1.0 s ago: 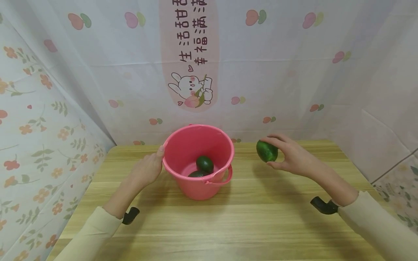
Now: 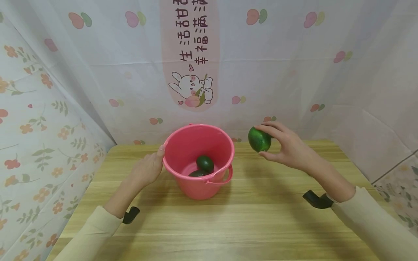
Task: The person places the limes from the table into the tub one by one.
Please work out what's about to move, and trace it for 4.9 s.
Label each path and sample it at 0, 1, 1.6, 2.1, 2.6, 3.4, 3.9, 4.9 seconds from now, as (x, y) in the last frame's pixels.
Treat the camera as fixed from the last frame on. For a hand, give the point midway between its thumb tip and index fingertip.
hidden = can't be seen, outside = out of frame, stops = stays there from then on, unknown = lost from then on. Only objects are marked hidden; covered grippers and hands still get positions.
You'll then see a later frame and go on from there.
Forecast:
dark green lime: (259, 139) (244, 134) (234, 135) (221, 137) (211, 171) stops
right hand: (261, 142) (246, 138) (235, 139) (221, 140) (222, 140) (245, 144) (257, 146) (276, 151)

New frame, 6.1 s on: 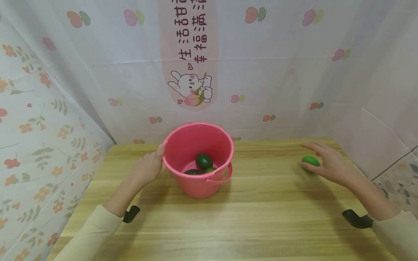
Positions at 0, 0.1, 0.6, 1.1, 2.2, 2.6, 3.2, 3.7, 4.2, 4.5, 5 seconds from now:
bright green lime: (311, 163) (311, 163) (311, 163) (311, 163) (309, 164) (307, 163) (302, 162) (296, 162) (292, 161) (290, 160) (285, 158)
right hand: (304, 156) (306, 157) (308, 160) (306, 163) (307, 165) (305, 165) (299, 164) (294, 164) (290, 163) (288, 162) (283, 160)

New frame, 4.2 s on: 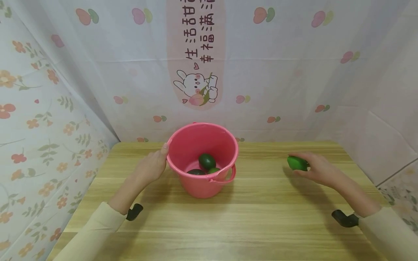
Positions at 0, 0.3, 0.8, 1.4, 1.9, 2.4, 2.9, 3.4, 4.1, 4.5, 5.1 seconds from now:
bright green lime: (298, 163) (295, 162) (290, 160) (285, 158) (281, 158) (276, 156) (269, 151) (264, 148) (250, 142) (242, 141) (227, 140)
right hand: (295, 165) (293, 164) (288, 162) (283, 160) (278, 159) (274, 158) (267, 154) (262, 151) (247, 146) (238, 144) (223, 143)

